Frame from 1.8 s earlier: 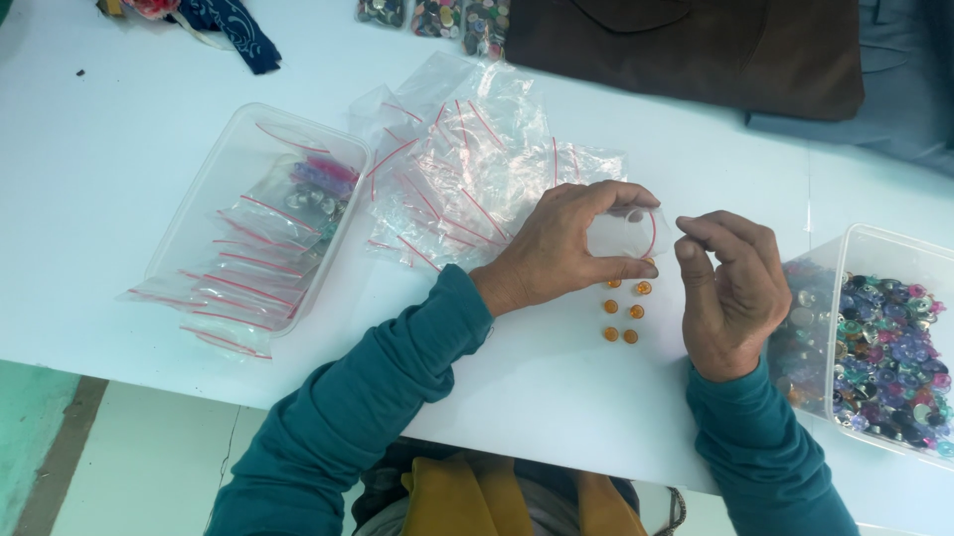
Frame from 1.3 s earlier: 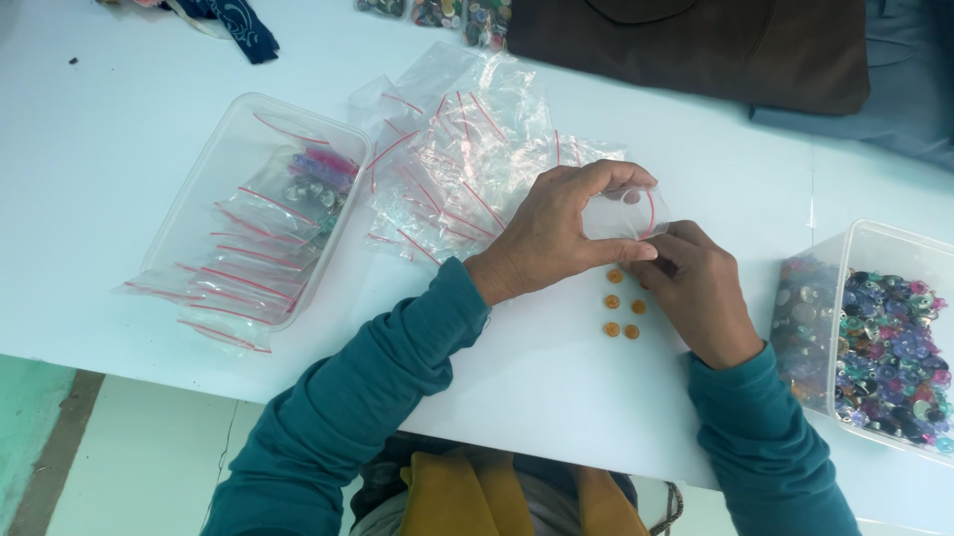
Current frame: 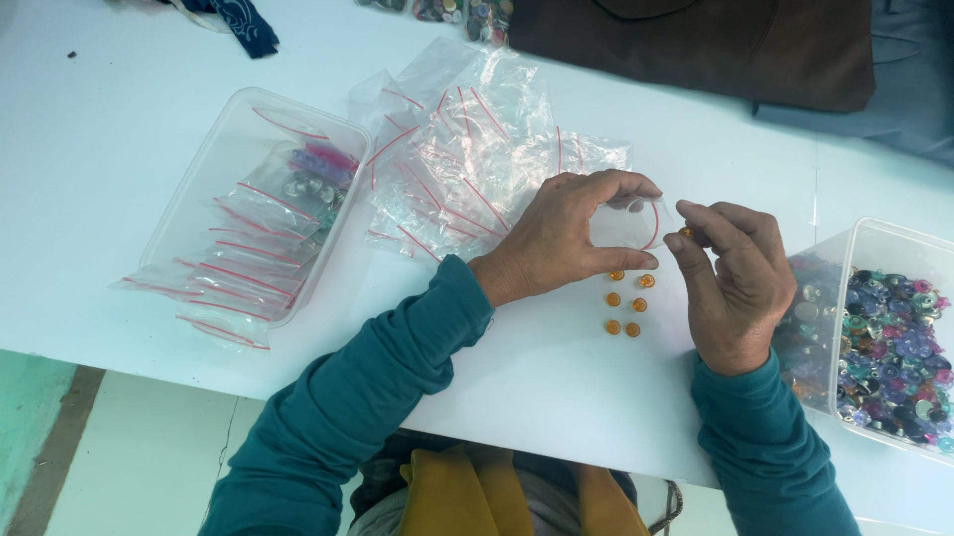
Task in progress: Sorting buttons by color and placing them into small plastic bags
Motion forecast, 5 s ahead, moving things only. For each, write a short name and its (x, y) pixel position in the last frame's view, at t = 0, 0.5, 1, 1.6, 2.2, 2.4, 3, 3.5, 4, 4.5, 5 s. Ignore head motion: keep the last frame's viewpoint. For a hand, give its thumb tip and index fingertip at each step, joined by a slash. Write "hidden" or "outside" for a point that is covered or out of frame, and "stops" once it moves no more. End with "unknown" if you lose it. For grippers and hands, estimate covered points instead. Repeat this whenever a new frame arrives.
small clear zip bag with red seal: (634, 223) (632, 219) (631, 215) (631, 222) (630, 225) (631, 228) (631, 223) (630, 228) (629, 235) (630, 239) (630, 243)
pair of orange buttons: (630, 278) (630, 278) (614, 270) (679, 222) (679, 236) (678, 234) hidden hidden hidden hidden hidden
pair of orange buttons: (626, 302) (626, 302) (626, 302) (626, 302) (626, 302) (626, 302) (621, 300) (655, 271) (667, 248) (669, 249) hidden
left hand: (656, 268)/(655, 198) (656, 261)/(653, 192) (653, 252)/(651, 177) (653, 263)/(651, 194) (652, 264)/(650, 198) (653, 271)/(653, 203) (649, 262)/(648, 198) (651, 267)/(650, 205) (651, 276)/(652, 213) stops
right hand: (672, 235)/(691, 207) (675, 234)/(675, 214) (615, 276)/(615, 261) (672, 230)/(682, 207) (665, 242)/(674, 215) (668, 240)/(679, 215) (627, 306)/(637, 277) (648, 283)/(645, 259) (658, 259)/(666, 231) (661, 258)/(669, 232) (651, 304)/(653, 275)

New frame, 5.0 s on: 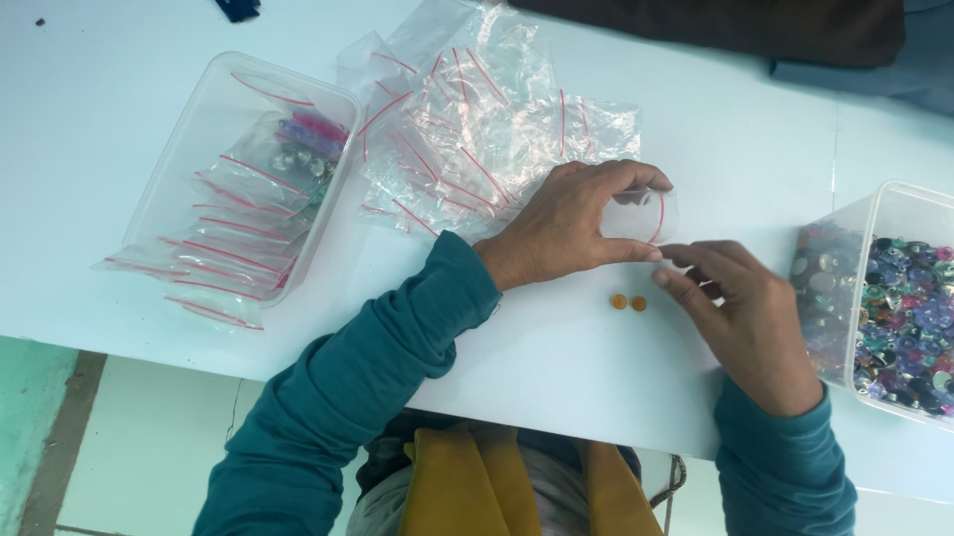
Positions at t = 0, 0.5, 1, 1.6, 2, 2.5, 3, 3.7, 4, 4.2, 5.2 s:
small clear zip bag with red seal: (639, 216) (641, 216) (633, 211) (629, 211) (639, 218) (629, 212) (684, 190) (693, 173) (691, 176) stops
pair of orange buttons: (628, 302) (581, 349) (674, 201) hidden hidden hidden hidden hidden hidden hidden hidden
left hand: (661, 261)/(663, 190) (661, 262)/(662, 192) (655, 255)/(657, 184) (652, 255)/(655, 185) (659, 264)/(669, 192) (645, 184)/(670, 164) (651, 240)/(671, 186) (659, 231)/(663, 173) (656, 206)/(656, 193) (655, 203)/(657, 195) (649, 202)/(641, 205)
right hand: (661, 280)/(663, 249) (586, 358)/(572, 334) (677, 209)/(683, 188) (668, 228)/(674, 199) (691, 217)/(700, 191) (642, 233)/(661, 184) (668, 210)/(671, 208) (665, 210)/(668, 202) (672, 208)/(673, 209) (673, 211)/(678, 210) (657, 209)/(652, 207)

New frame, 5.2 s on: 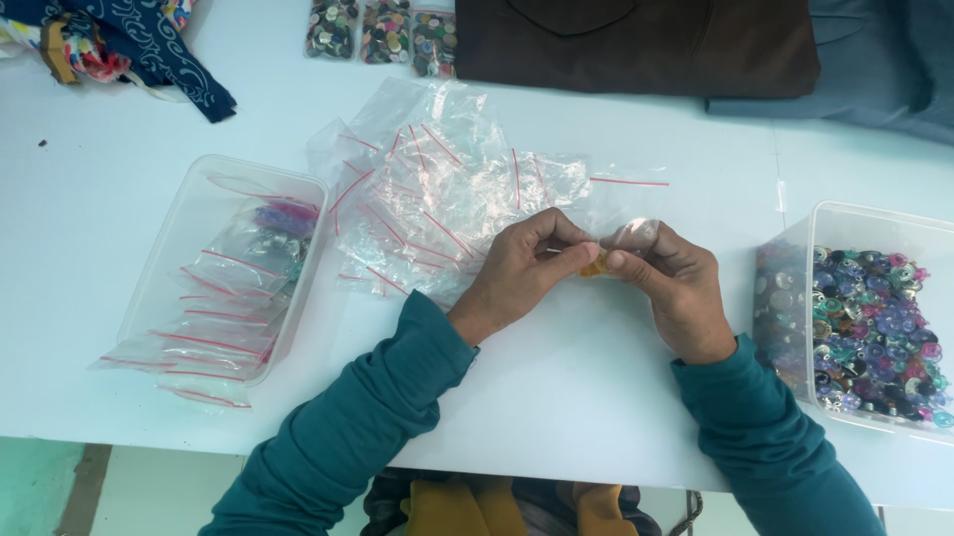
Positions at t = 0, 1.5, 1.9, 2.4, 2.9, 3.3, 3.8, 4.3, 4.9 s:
small clear zip bag with red seal: (623, 217) (632, 234) (623, 233) (613, 234) (621, 248) (629, 257) (623, 248) (625, 255) (619, 255)
left hand: (593, 248)/(589, 250) (603, 261)/(598, 251) (594, 259)/(585, 263) (593, 257)/(592, 247) (596, 266)/(597, 218) (605, 283)/(604, 230) (591, 255)/(596, 253) (598, 260)/(602, 261) (604, 264)/(595, 266)
right hand: (603, 254)/(600, 251) (618, 252)/(609, 250) (603, 259)/(601, 251) (609, 266)/(608, 263) (610, 278)/(610, 271) (613, 273)/(617, 263) (593, 283)/(601, 264) (622, 263)/(626, 253) (621, 268)/(625, 266)

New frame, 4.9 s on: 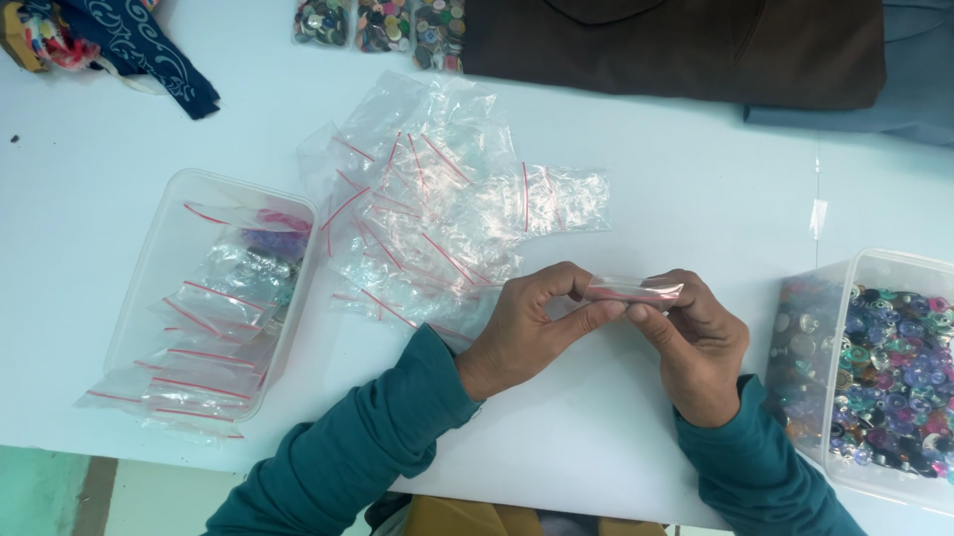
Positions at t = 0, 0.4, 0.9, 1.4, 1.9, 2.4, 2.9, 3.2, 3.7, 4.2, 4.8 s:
small clear zip bag with red seal: (632, 295) (632, 299) (628, 299) (625, 300) (625, 293) (626, 296) (630, 304) (628, 311) (635, 313) (626, 318) (541, 296)
left hand: (616, 309)/(605, 308) (614, 308)/(600, 309) (605, 297)/(602, 290) (596, 287)/(597, 275) (592, 287)/(594, 277) (590, 286)/(591, 287) (607, 310)/(612, 303) (615, 316)/(619, 304) (611, 305)/(612, 294) (607, 296)/(607, 289) (348, 397)/(370, 351)
right hand: (633, 304)/(638, 303) (638, 302)/(634, 307) (662, 301)/(640, 313) (667, 300)/(643, 314) (667, 295)/(672, 286) (666, 298)/(674, 291) (668, 299)/(665, 299) (642, 318)/(644, 307) (587, 330)/(593, 320) (580, 329)/(588, 324) (556, 301)/(551, 296)

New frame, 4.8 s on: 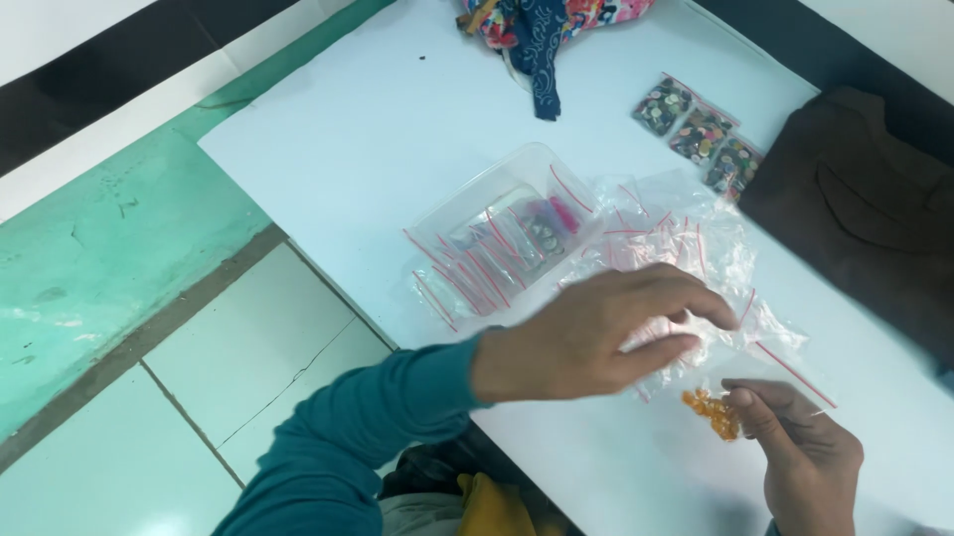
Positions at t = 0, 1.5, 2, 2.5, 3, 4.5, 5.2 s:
small clear zip bag with red seal: (753, 381) (585, 197) (573, 214) (577, 229) (570, 224) stops
bunch of filled zip bags: (540, 225) (542, 239) (535, 242) (538, 246) (542, 250) (517, 240) (517, 240)
left hand: (694, 342)/(728, 324) (536, 216)/(536, 209) (527, 226)/(527, 221) (535, 237)/(553, 222) (511, 248)/(579, 213) outside outside
right hand: (741, 396)/(732, 391) (581, 205)/(588, 206) (575, 235)/(576, 230) (583, 252)/(573, 234) (662, 284)/(625, 242) outside outside

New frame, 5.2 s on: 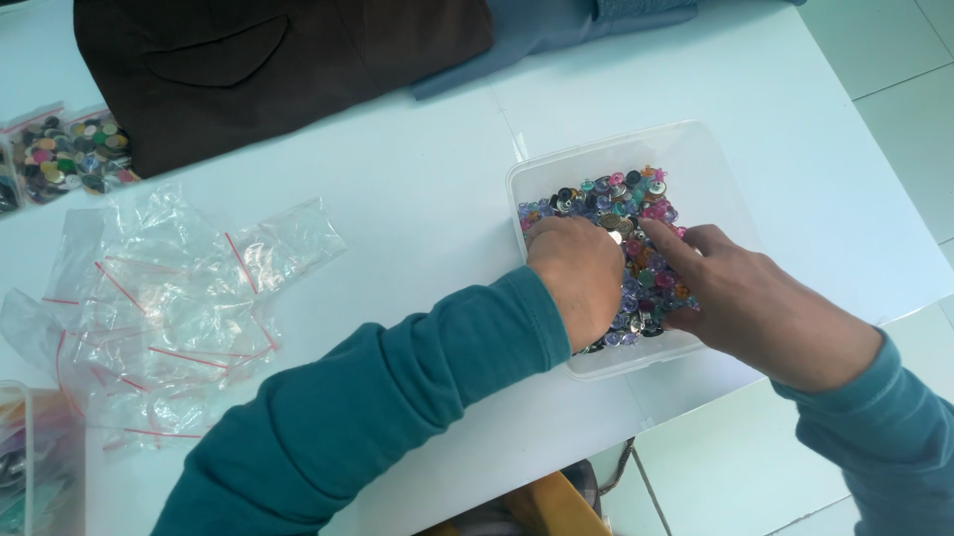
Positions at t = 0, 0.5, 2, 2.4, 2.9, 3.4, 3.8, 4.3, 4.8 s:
small purple button: hidden hidden hidden hidden hidden hidden (425, 294) (376, 297) hidden
small purple button: hidden hidden hidden hidden hidden (659, 266) (457, 321) (391, 291) hidden
left hand: (574, 302)/(581, 271) (619, 264)/(610, 201) (644, 234)/(674, 211) (606, 246)/(641, 233) (630, 234)/(636, 236) (633, 237)/(625, 237) (418, 292)/(423, 288) (362, 294)/(365, 286) (470, 261)/(477, 238)
right hand: (667, 324)/(646, 216) (657, 227)/(619, 169) (698, 236)/(686, 192) (678, 268)/(671, 245) (652, 275)/(651, 259) (673, 278)/(668, 260) (465, 333)/(455, 310) (404, 292)/(393, 279) (519, 311)/(510, 289)

